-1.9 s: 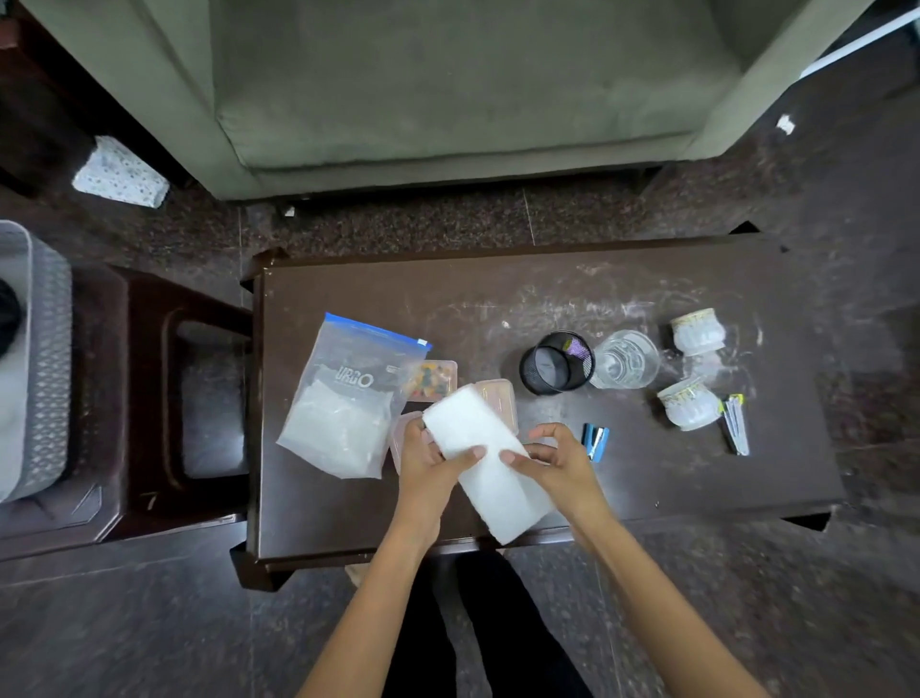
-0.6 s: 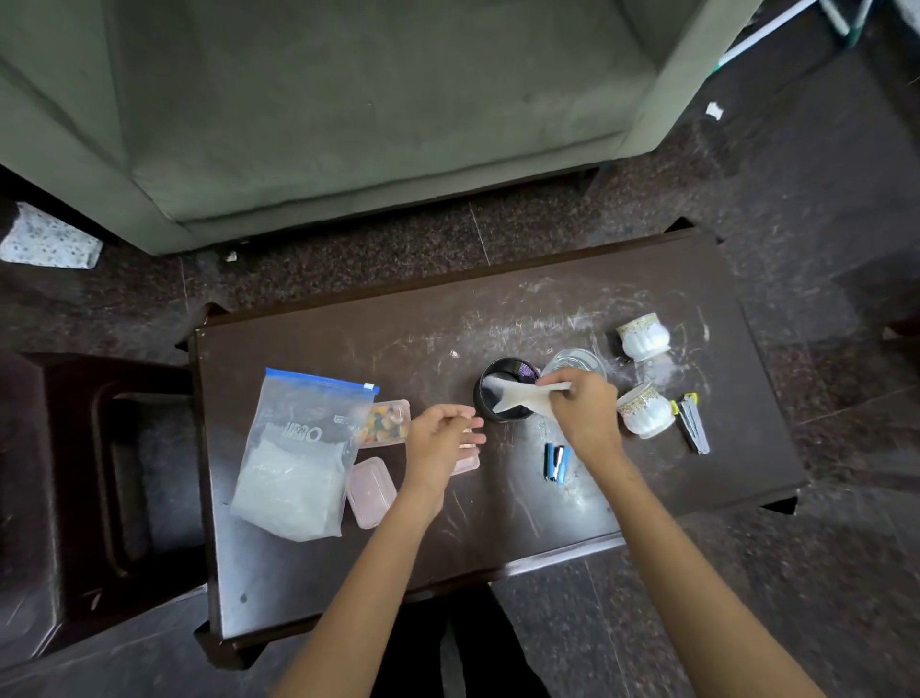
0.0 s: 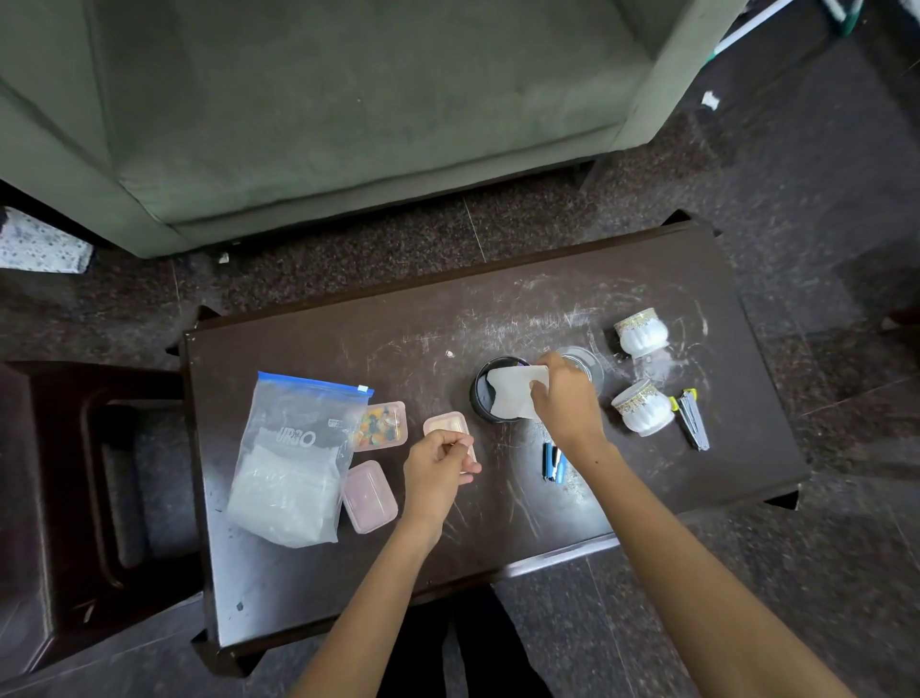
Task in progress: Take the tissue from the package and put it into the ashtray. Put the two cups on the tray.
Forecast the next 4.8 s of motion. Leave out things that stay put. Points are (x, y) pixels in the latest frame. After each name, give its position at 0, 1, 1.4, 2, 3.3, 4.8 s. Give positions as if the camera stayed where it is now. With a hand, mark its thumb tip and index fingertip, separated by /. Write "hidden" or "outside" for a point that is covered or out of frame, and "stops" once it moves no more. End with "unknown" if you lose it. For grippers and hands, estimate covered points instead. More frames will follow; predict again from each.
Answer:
white patterned cup: (643, 409) (647, 405) (634, 402) (666, 412) (660, 412) outside
white patterned cup: (641, 332) (641, 332) (641, 332) (641, 332) (683, 371) outside
left hand: (462, 441)/(468, 438) (605, 447)/(615, 447) (623, 432)/(629, 436) (663, 407)/(662, 423) (654, 404)/(646, 420) outside
right hand: (542, 381)/(541, 365) (647, 425)/(667, 392) (625, 423)/(638, 388) (665, 443)/(694, 412) (678, 405)/(692, 386) outside

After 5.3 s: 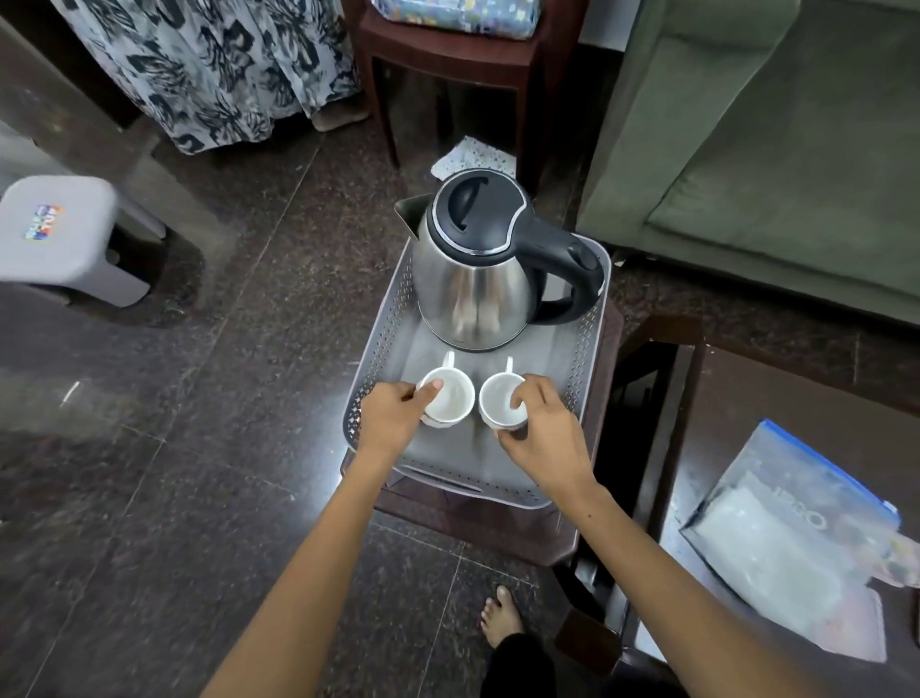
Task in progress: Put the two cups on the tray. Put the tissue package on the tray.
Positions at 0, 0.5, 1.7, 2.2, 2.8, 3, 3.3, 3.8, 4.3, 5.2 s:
white patterned cup: (446, 397) (429, 378) (421, 373) stops
white patterned cup: (505, 400) (498, 394) (480, 387) stops
clear zip bag of tissues: (788, 530) (788, 530) (788, 530) (788, 530) (788, 530) (788, 530) (789, 528) (817, 531) (816, 593) (789, 591)
left hand: (438, 380)/(425, 412) (452, 402)/(417, 354) (435, 396)/(401, 344) (439, 418)/(401, 361) (775, 607)/(763, 584) (779, 617)/(767, 598) (781, 587)/(768, 572) (772, 540)/(745, 521) (795, 557)/(760, 493) (763, 556)/(771, 547)
right hand: (500, 430)/(517, 401) (486, 419)/(514, 371) (468, 412)/(495, 368) (483, 421)/(512, 370) (829, 597)/(830, 574) (847, 586)/(846, 570) (861, 559)/(862, 548) (885, 562)/(898, 553) (910, 619)/(894, 576) (874, 633)/(883, 625)

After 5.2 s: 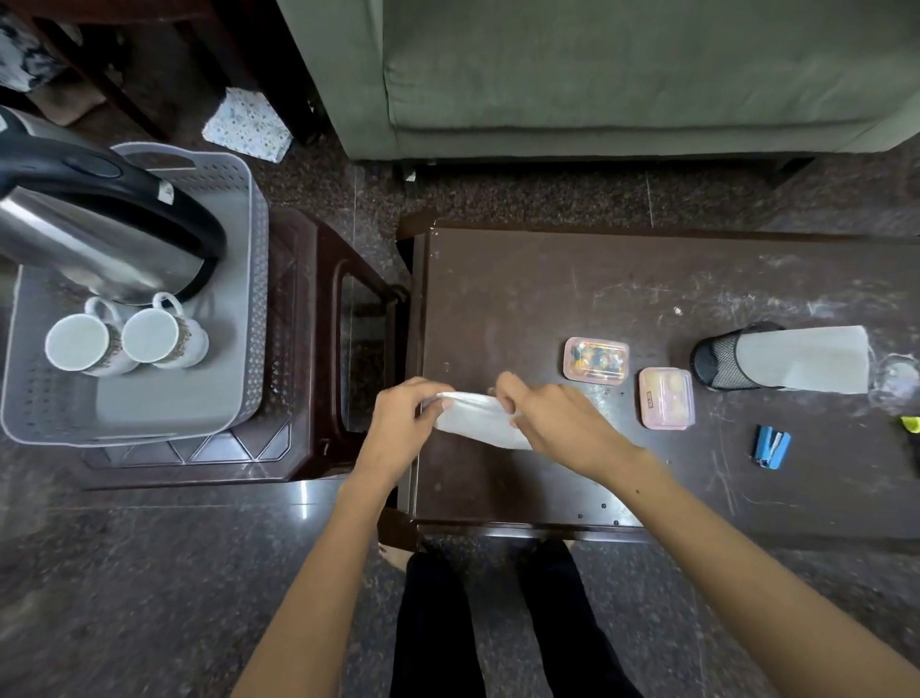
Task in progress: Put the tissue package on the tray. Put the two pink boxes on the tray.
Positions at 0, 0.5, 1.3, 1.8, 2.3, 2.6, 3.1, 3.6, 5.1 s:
clear zip bag of tissues: (479, 419) (501, 368) (501, 382) (399, 309) (223, 257) (221, 262) (225, 257) (231, 247) (237, 239)
pink lidded box: (568, 434) (568, 434) (568, 434) (568, 434) (568, 434) hidden hidden hidden (567, 414)
left hand: (443, 397)/(454, 388) (463, 384)/(421, 355) (459, 413)/(452, 406) (293, 352)/(296, 345) (239, 322)/(204, 280) (193, 326)/(199, 281) (195, 332)/(201, 281) (211, 298)/(219, 273) (548, 446)/(549, 428)
right hand: (527, 426)/(514, 417) (519, 414)/(504, 360) (511, 400)/(515, 349) (390, 311)/(396, 252) (219, 267)/(207, 158) (210, 245)/(225, 204) (228, 226)/(233, 206) (240, 212)/(254, 214) (557, 433)/(587, 403)

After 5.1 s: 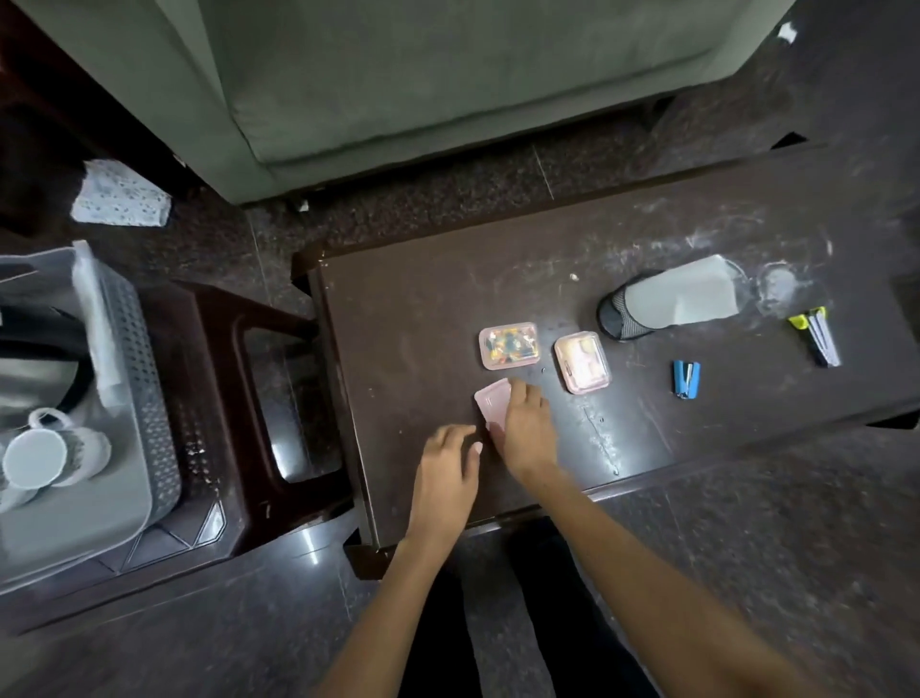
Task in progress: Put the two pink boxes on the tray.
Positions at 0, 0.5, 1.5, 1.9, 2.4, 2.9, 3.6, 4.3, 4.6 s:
pink lidded box: (496, 404) (520, 405) (336, 445) outside outside outside outside outside outside
pink box with colorful contents: (509, 345) (509, 345) (443, 395) (177, 437) (81, 517) (54, 536) (64, 518) (18, 540) (3, 544)
left hand: (475, 445)/(474, 427) (509, 402)/(502, 394) (340, 433)/(349, 434) (35, 534)/(54, 528) outside outside (19, 550)/(36, 529) outside/(16, 534) outside/(5, 545)
right hand: (490, 426)/(510, 389) (536, 375)/(535, 393) (456, 372)/(441, 372) (163, 424)/(177, 421) (75, 496)/(95, 475) outside/(8, 515) (118, 519)/(119, 485) (86, 541)/(82, 510) (82, 541)/(77, 514)

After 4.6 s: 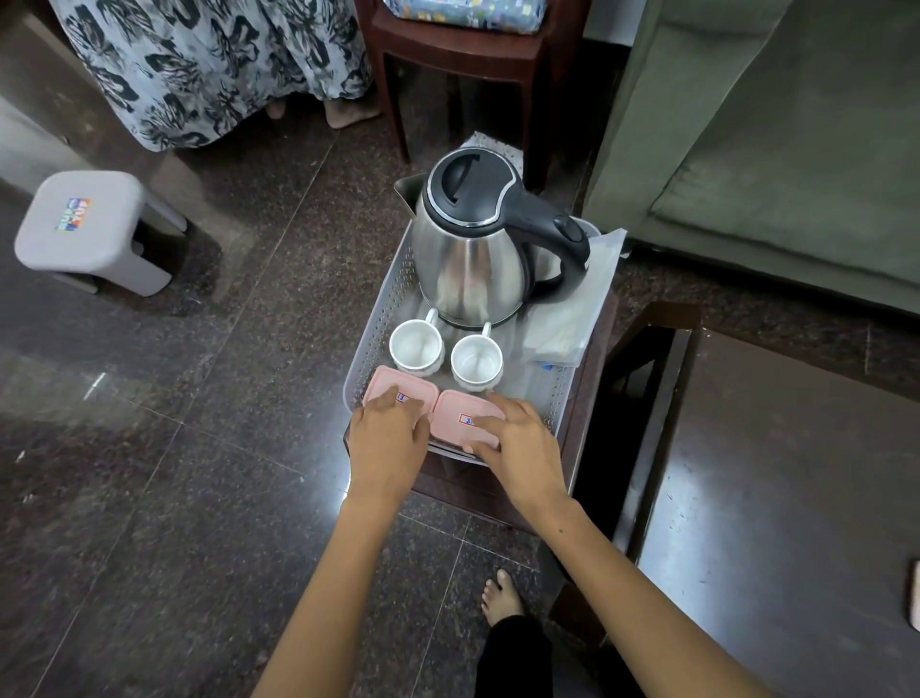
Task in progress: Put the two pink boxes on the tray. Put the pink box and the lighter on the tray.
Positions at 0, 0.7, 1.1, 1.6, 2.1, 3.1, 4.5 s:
pink box with pale contents: outside outside outside outside outside outside (473, 436)
small blue stapler: outside outside outside outside outside outside (561, 431)
left hand: (416, 417)/(417, 406) (847, 578)/(836, 553) outside outside outside outside (452, 420)/(443, 445)
right hand: (470, 443)/(471, 419) (876, 584)/(867, 572) outside outside outside outside (548, 445)/(551, 411)

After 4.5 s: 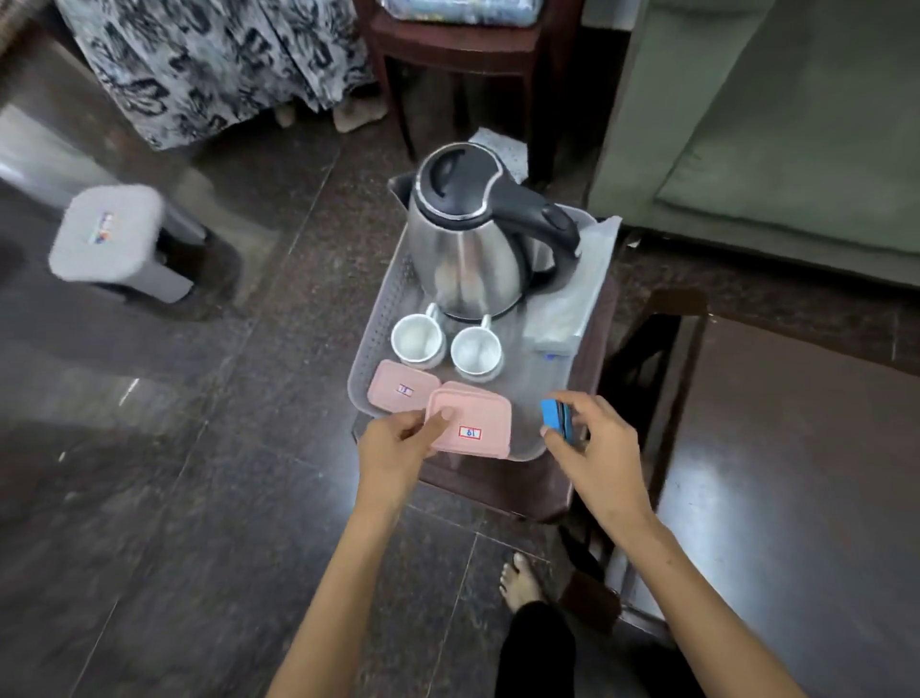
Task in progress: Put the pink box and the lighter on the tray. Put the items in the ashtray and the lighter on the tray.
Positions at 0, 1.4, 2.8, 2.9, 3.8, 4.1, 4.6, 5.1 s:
pink box with pale contents: (469, 423) (390, 384) hidden hidden hidden hidden hidden hidden
left hand: (447, 409)/(440, 433) (442, 417)/(446, 395) outside outside outside outside outside outside
right hand: (542, 431)/(545, 398) (534, 400)/(527, 381) outside outside outside outside outside outside

